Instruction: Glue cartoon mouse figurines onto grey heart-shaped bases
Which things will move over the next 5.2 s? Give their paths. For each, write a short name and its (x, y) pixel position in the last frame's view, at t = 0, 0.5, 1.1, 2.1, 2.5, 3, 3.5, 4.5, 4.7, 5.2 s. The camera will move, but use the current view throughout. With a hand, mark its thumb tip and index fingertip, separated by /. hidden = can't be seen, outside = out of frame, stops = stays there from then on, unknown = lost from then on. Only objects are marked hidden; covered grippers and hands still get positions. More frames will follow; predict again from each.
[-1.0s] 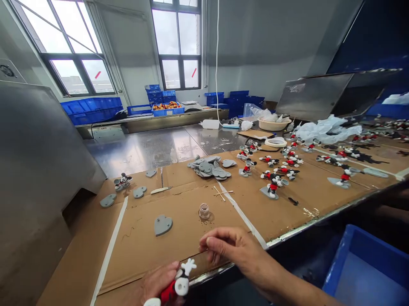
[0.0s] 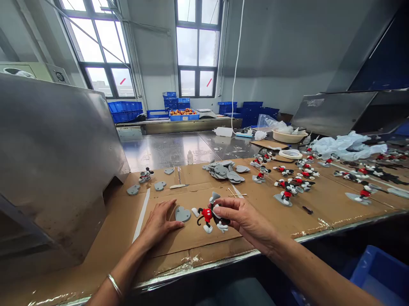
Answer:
cartoon mouse figurine: (212, 213) (204, 215) (185, 218) (187, 217) (193, 219) (200, 217) (206, 213) (195, 225) (191, 223) (187, 224)
grey heart-shaped base: (183, 214) (185, 227) (185, 233) (185, 233) (185, 233) (186, 232) (182, 228) (184, 237) stops
left hand: (183, 220)/(178, 199) (187, 234)/(180, 205) (181, 225)/(183, 219) (183, 219)/(187, 217) (184, 220)/(188, 215) (191, 244)/(180, 222) (183, 236)/(175, 219) (175, 229)/(180, 214) (177, 226)/(181, 219) (178, 226)/(181, 221)
right hand: (212, 209)/(208, 207) (202, 212)/(202, 208) (182, 220)/(182, 210) (192, 224)/(191, 218) (193, 226)/(192, 222) (197, 224)/(197, 218) (202, 221)/(202, 214) (194, 231)/(193, 225) (191, 231)/(190, 226) (190, 231)/(188, 227)

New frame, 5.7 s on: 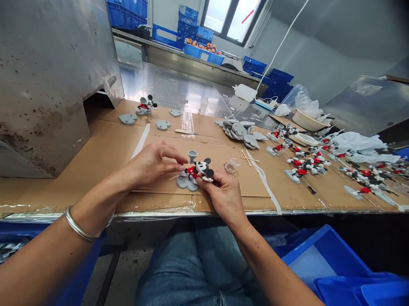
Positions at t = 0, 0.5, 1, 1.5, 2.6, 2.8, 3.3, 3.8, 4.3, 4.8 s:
left hand: (188, 166)/(190, 165) (187, 171)/(192, 173) (186, 175)/(192, 175) (186, 175)/(189, 179) (184, 175)/(185, 183) (186, 177)/(182, 185) (182, 176)/(181, 182) (183, 174)/(183, 183) (188, 175)/(184, 184) (189, 174)/(183, 182)
right hand: (197, 178)/(194, 177) (198, 178)/(194, 176) (199, 179)/(195, 179) (199, 179)/(198, 185) (199, 181)/(202, 188) (198, 181)/(202, 189) (197, 181)/(197, 185) (196, 181)/(195, 184) stops

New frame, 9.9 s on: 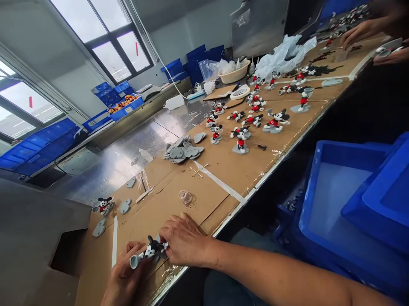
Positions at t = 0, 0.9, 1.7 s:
cartoon mouse figurine: (150, 252) (155, 251) (162, 242)
left hand: (149, 255)/(154, 255) (149, 252)/(153, 263) (153, 255)/(158, 256)
right hand: (166, 249)/(166, 246) (174, 244)/(167, 247) (163, 248)/(172, 246)

